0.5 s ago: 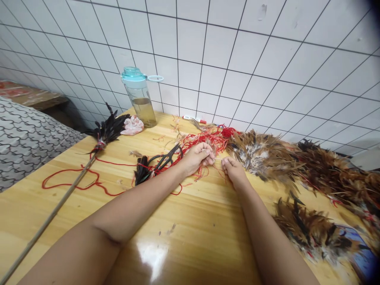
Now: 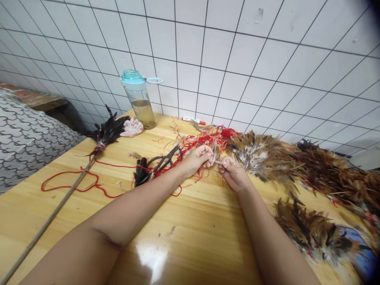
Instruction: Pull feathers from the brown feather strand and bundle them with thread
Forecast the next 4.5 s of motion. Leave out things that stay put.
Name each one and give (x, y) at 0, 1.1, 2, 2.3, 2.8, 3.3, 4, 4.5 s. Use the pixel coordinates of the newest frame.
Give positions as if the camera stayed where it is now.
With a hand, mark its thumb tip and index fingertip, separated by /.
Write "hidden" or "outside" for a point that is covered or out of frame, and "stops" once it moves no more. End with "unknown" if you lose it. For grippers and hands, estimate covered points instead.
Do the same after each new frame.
small bunch of brown feathers: (216, 154) (217, 150) (223, 153) (222, 153) (217, 155) (215, 150) (229, 170) (351, 217)
thin orange-red thread: (218, 172) (223, 182) (224, 191) (224, 190) (222, 193) (221, 188) (225, 201) (223, 195)
left hand: (214, 154)/(211, 155) (214, 154)/(212, 155) (213, 151)/(212, 154) (220, 158)/(216, 157) (219, 159)/(214, 162) (214, 155)/(209, 156) (231, 177)/(226, 174) (223, 173)/(223, 169)
right hand: (222, 162)/(224, 165) (216, 163)/(217, 171) (221, 164)/(220, 174) (220, 163)/(220, 173) (211, 167)/(212, 176) (213, 165)/(215, 165) (221, 185)/(222, 185) (333, 234)/(330, 239)

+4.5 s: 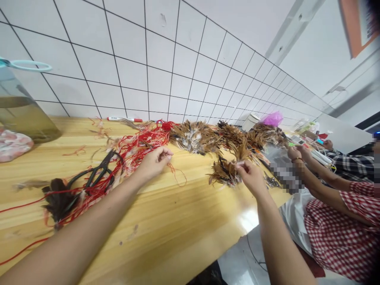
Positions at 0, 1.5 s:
small bunch of brown feathers: (240, 154) (228, 168)
left hand: (171, 157)/(171, 155) (181, 144)/(177, 147)
right hand: (235, 165)/(235, 169) (191, 158)/(189, 161)

